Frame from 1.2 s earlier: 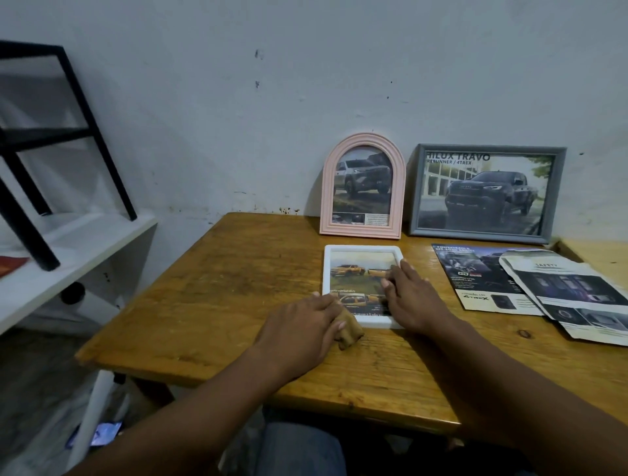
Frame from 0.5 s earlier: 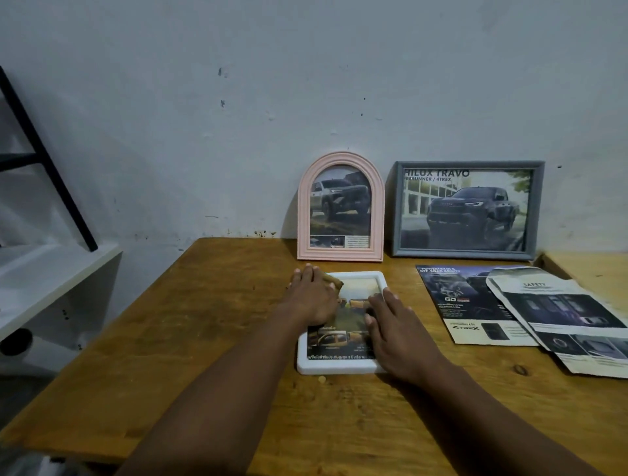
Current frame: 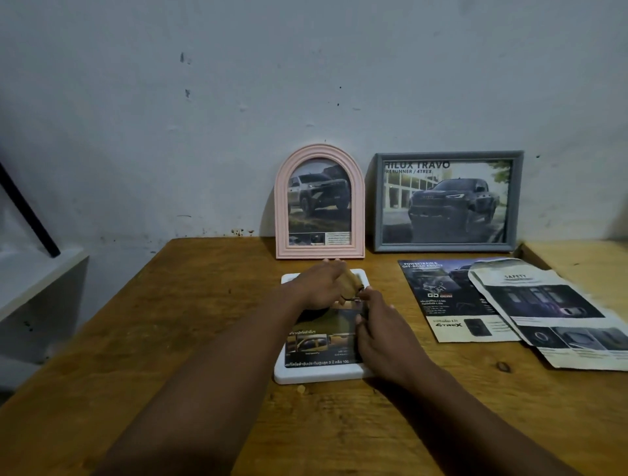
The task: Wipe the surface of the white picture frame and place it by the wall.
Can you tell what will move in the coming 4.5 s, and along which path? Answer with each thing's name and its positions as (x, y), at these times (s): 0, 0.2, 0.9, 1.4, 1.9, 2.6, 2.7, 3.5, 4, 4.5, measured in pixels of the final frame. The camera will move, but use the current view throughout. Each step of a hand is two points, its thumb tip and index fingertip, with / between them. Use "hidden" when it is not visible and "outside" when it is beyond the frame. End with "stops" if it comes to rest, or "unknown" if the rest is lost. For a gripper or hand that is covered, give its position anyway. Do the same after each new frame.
white picture frame: (324, 326) (332, 327) (335, 324) (334, 323) (333, 320) (246, 241) (233, 236) (224, 214) (225, 212) (220, 207)
small brown cloth: (348, 285) (336, 282) (388, 294) (435, 388) (423, 382) (407, 373) hidden hidden hidden hidden
left hand: (342, 283)/(345, 259) (316, 273)/(316, 243) (308, 306)/(291, 276) (304, 327)/(287, 295) (295, 316)/(279, 286) (205, 256)/(183, 205) (194, 248)/(170, 199) (194, 221)/(187, 186) (198, 225)/(194, 189) (211, 227)/(204, 184)
right hand: (355, 315)/(356, 294) (348, 292)/(354, 269) (400, 288)/(396, 284) (417, 359)/(421, 348) (344, 314)/(367, 307) (286, 254)/(285, 190) (270, 251)/(268, 188) (250, 227)/(243, 181) (248, 226)/(245, 178) (255, 216)/(255, 187)

